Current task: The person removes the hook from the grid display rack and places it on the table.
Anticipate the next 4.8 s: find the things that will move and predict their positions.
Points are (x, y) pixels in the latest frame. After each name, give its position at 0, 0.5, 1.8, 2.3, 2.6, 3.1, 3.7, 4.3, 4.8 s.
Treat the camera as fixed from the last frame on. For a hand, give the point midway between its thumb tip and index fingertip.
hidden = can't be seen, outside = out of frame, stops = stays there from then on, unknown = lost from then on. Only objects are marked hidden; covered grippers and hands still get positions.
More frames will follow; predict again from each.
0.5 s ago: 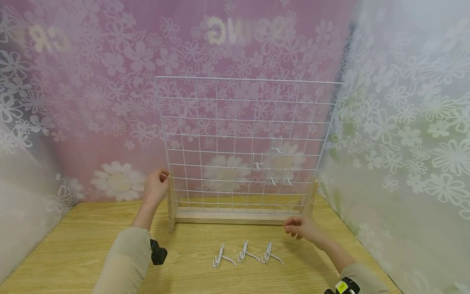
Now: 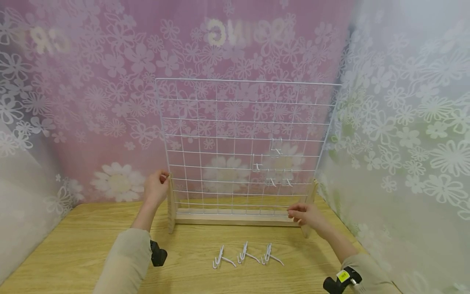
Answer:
white metal hook: (287, 180) (287, 180) (287, 180) (287, 180) (287, 180) (287, 179) (291, 180) (294, 191) (293, 203)
right hand: (292, 210) (297, 199) (296, 179) (291, 179) (292, 180) (291, 179) (296, 180) (299, 193) (300, 205)

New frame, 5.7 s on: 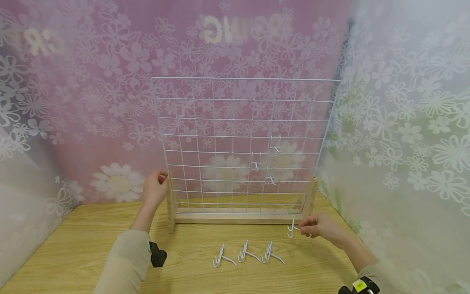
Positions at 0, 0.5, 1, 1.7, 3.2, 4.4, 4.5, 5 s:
white metal hook: (293, 228) (294, 235) (293, 244) (292, 252) stops
right hand: (303, 228) (305, 236) (304, 244) (302, 251) (301, 236) (296, 198) (296, 196) (287, 185)

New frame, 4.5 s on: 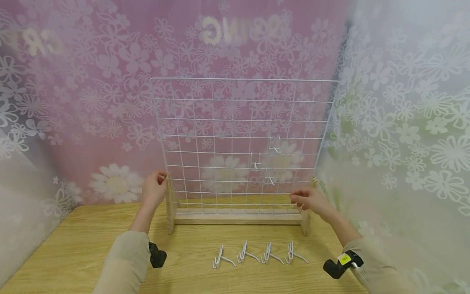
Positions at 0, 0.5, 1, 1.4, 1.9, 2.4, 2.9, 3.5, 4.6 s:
white metal hook: (270, 179) (270, 179) (270, 179) (270, 180) (270, 180) (279, 179) (277, 189) (257, 219) (239, 267)
right hand: (295, 196) (287, 186) (278, 180) (274, 178) (274, 179) (283, 178) (283, 195) (267, 224) (250, 268)

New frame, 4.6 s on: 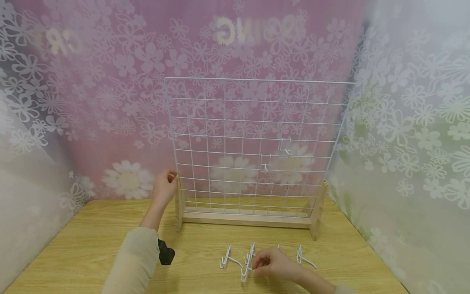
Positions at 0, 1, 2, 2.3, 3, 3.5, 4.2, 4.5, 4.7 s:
white metal hook: (247, 269) (236, 280) (236, 278) stops
right hand: (259, 270) (247, 282) (247, 278) (252, 277) (264, 243) (270, 228) (273, 195) (273, 181) (275, 174)

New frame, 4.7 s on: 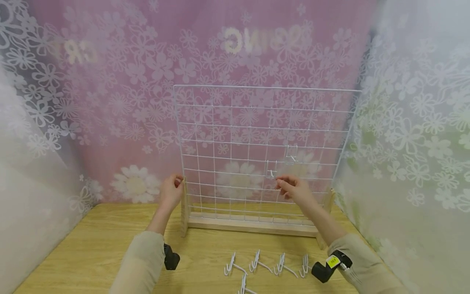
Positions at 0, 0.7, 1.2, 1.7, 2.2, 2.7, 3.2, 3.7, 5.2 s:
white metal hook: (272, 171) (271, 172) (271, 172) (274, 178) (271, 209) (270, 230) (270, 248) (269, 258) (270, 284)
right hand: (281, 180) (276, 169) (273, 171) (274, 182) (274, 215) (275, 237) (277, 255) (279, 266) (280, 288)

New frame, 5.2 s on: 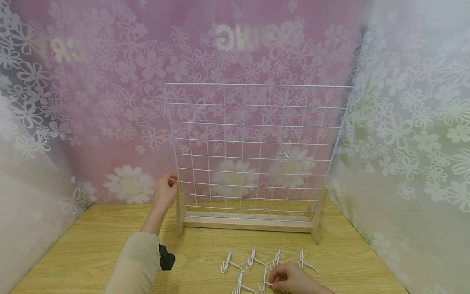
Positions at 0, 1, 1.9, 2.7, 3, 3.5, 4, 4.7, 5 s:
right hand: (276, 284) (276, 283) (284, 248) (294, 207) (297, 195) (302, 182) (304, 169) (297, 156) (293, 153)

